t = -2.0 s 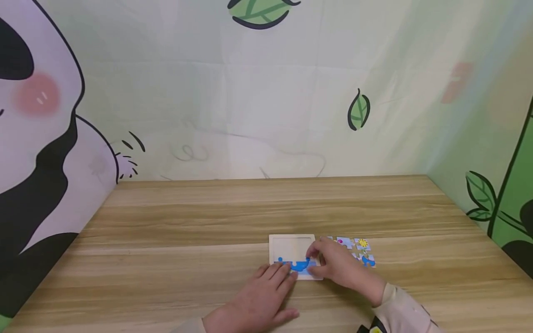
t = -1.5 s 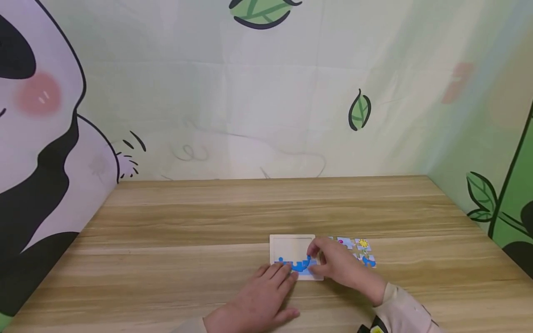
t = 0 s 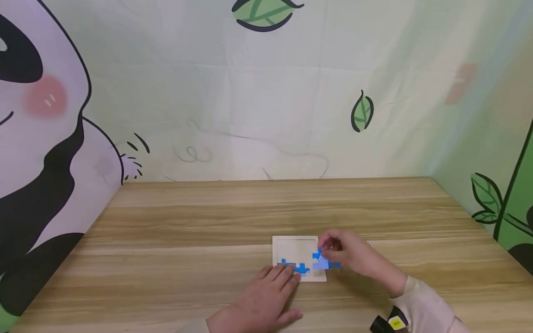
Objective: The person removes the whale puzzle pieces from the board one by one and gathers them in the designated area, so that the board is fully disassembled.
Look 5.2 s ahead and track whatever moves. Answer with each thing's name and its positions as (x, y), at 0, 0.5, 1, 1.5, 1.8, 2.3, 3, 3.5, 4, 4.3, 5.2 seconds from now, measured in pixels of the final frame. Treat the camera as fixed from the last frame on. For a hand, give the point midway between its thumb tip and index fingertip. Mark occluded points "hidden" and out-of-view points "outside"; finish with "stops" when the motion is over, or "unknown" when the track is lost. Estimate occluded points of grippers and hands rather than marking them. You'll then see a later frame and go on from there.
light blue corner puzzle piece: (321, 262) (331, 258) (343, 258) (356, 261) (364, 265) (373, 271) (379, 280) (378, 282) stops
right hand: (313, 245) (323, 242) (334, 241) (345, 243) (353, 247) (360, 252) (364, 260) (362, 262) (360, 264) (359, 259) (330, 248)

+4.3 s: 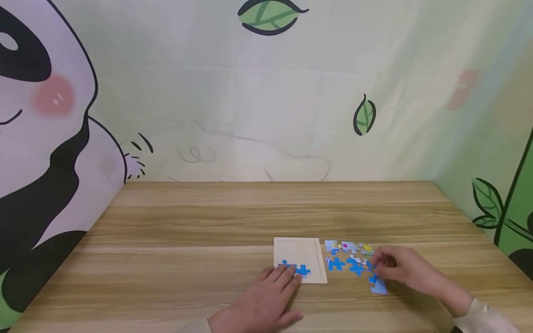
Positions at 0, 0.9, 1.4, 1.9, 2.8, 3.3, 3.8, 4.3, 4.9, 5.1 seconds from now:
blue whale-belly edge puzzle piece: (302, 271) (302, 271) (302, 271) (302, 271) (298, 271) (298, 271) (297, 270) (299, 270) (305, 264) (309, 261)
right hand: (360, 261) (331, 250) (314, 252) (303, 254) (299, 260) (298, 259) (298, 258) (299, 255) (304, 250) (307, 248)

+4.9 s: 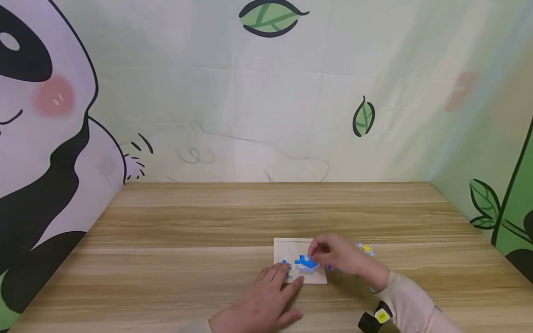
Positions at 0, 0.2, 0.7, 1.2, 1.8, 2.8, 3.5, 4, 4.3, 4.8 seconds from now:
blue whale-belly edge puzzle piece: (306, 264) (310, 261) (319, 258) (328, 260) (338, 263) (357, 282) stops
left hand: (297, 283) (297, 283) (297, 283) (290, 273) (280, 265) (275, 263) stops
right hand: (304, 251) (307, 249) (315, 245) (324, 247) (334, 249) (349, 265) (351, 269) (349, 270) (348, 267) (340, 255)

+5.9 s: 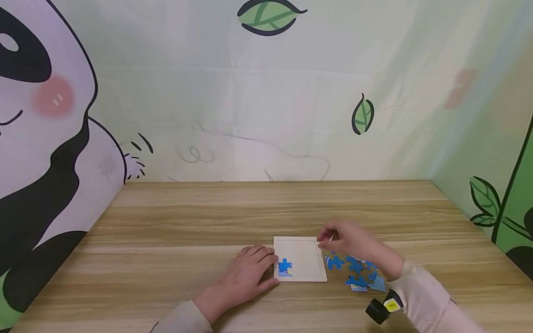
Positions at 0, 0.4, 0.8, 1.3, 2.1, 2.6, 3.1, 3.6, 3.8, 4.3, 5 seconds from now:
blue patterned corner puzzle piece: (285, 267) (285, 267) (285, 267) (285, 267) (284, 268) (285, 267) (285, 266) (289, 262) (294, 259) (307, 257) (320, 263)
right hand: (312, 239) (300, 243) (289, 249) (284, 253) (281, 254) (281, 252) (282, 251) (286, 247) (290, 245) (301, 243) (313, 247)

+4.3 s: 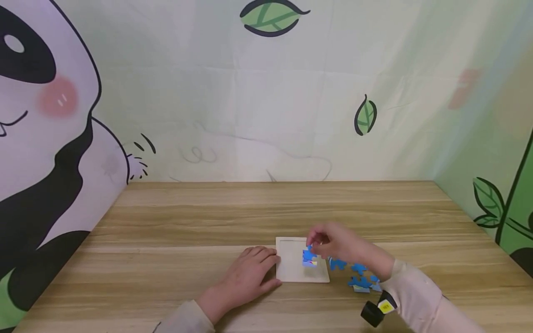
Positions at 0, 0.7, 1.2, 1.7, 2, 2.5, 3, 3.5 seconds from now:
blue patterned corner puzzle piece: (309, 257) (323, 263) (331, 269) (337, 274) (339, 278) (341, 282) stops
right hand: (303, 244) (315, 247) (321, 252) (327, 258) (329, 261) stops

